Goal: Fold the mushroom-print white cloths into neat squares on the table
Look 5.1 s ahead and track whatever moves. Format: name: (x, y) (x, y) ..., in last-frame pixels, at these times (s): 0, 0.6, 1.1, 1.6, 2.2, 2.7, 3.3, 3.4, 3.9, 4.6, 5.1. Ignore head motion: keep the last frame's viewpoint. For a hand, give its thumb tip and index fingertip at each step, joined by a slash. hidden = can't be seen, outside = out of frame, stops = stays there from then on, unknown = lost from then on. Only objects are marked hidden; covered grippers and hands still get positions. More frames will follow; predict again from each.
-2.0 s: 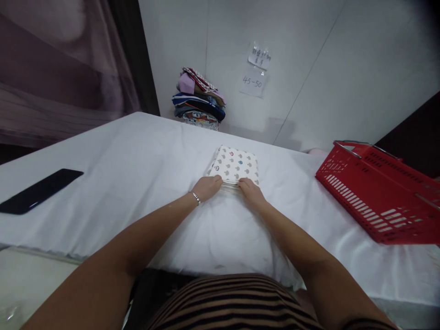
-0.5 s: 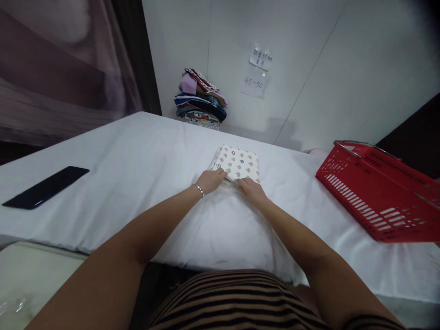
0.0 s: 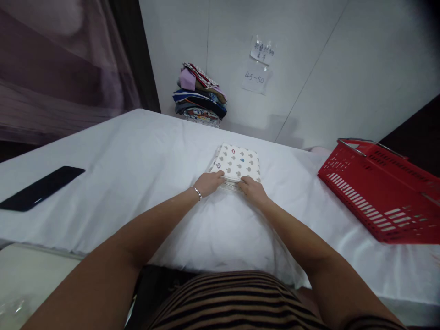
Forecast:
left hand: (218, 182)/(221, 184) (221, 182)/(220, 185) (216, 183)/(219, 184) (219, 179)/(220, 181) (222, 183)/(222, 184) (236, 187)/(236, 188) (242, 187)/(244, 188) (243, 188)/(245, 188) (246, 190)/(248, 190) (250, 191)/(251, 191) (248, 194)/(249, 194)
right hand: (243, 187)/(237, 186) (239, 186)/(239, 188) (242, 186)/(238, 186) (241, 186)/(239, 185) (245, 187)/(240, 188) (246, 190)/(237, 187) (258, 186)/(255, 182) (259, 186)/(255, 183) (259, 185)/(254, 183) (257, 180)/(252, 181) (252, 186)/(250, 182)

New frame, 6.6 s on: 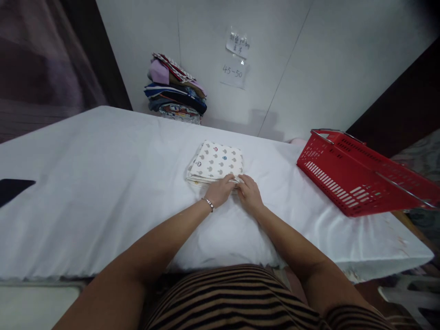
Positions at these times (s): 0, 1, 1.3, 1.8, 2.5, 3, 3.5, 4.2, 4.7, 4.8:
left hand: (232, 188)/(235, 188) (234, 190)/(238, 189) (236, 191)/(239, 191) (236, 190)/(237, 190) (216, 184)/(219, 183) (209, 184)/(214, 176) (204, 179)/(208, 178) (206, 182)/(211, 176) (221, 186)/(221, 187) (220, 187)/(220, 188)
right hand: (240, 189)/(235, 186) (236, 176)/(235, 172) (236, 177)/(235, 173) (240, 189)/(238, 179) (240, 190)/(236, 181) (237, 188)/(233, 181) (237, 188)/(231, 181) (232, 187)/(229, 182) stops

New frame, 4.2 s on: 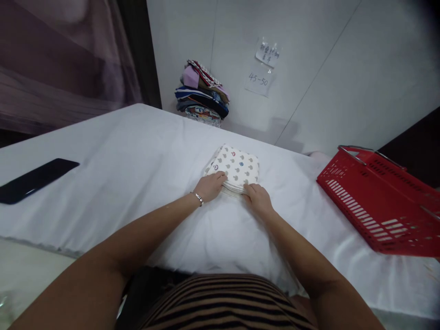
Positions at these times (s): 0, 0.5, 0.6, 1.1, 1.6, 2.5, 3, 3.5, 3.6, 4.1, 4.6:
left hand: (221, 185)/(226, 180) (235, 191)/(234, 192) (233, 192)/(233, 193) (231, 194)/(230, 196) (227, 190)/(223, 191) (214, 171)/(210, 180) (202, 173)/(200, 176) (208, 169)/(205, 172) (206, 169)/(203, 173) (210, 173)/(206, 176) (212, 166)/(208, 169)
right hand: (245, 194)/(244, 188) (247, 193)/(245, 187) (247, 193)/(245, 188) (242, 196)/(239, 188) (239, 192)/(234, 185) (232, 190)/(226, 182) (231, 191)/(225, 183) (231, 192)/(226, 183) (232, 192)/(226, 183) (230, 193)/(224, 183) (230, 195)/(222, 184)

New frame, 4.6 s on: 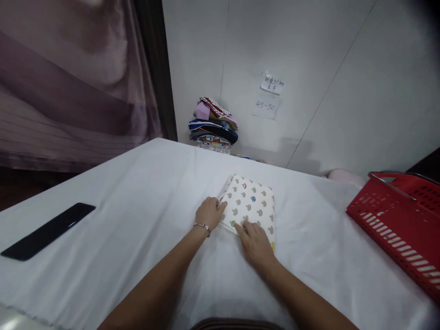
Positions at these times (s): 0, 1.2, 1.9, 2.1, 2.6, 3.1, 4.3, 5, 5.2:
folded white mushroom-print cloth: (248, 207) (252, 212) (254, 215) (254, 215) (255, 217) (255, 215) (254, 212) (260, 213) (259, 212)
left hand: (224, 203)/(219, 207) (232, 200)/(229, 206) (227, 198)/(229, 197) (227, 200)/(230, 197) (228, 200)/(233, 197) (229, 200)/(232, 196) (235, 200)/(232, 196) (237, 226)/(236, 228) (239, 226)/(235, 228)
right hand: (245, 239)/(236, 225) (266, 196)/(273, 187) (232, 192)/(236, 192) (230, 196)/(235, 193) (233, 196)/(233, 195) (235, 196)/(235, 194) (263, 207)/(263, 199) (241, 229)/(244, 225) (243, 228)/(244, 224)

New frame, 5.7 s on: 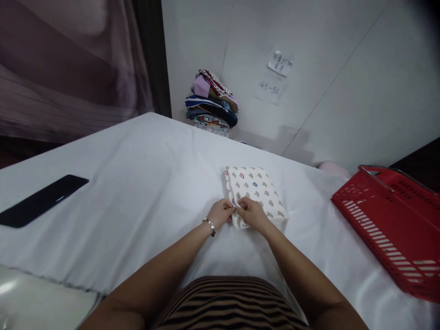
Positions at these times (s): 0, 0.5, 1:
left hand: (235, 209)/(232, 209) (244, 188)/(245, 181) (239, 185)/(239, 178)
right hand: (239, 208)/(237, 205) (231, 219)/(230, 218) (241, 211)/(242, 197)

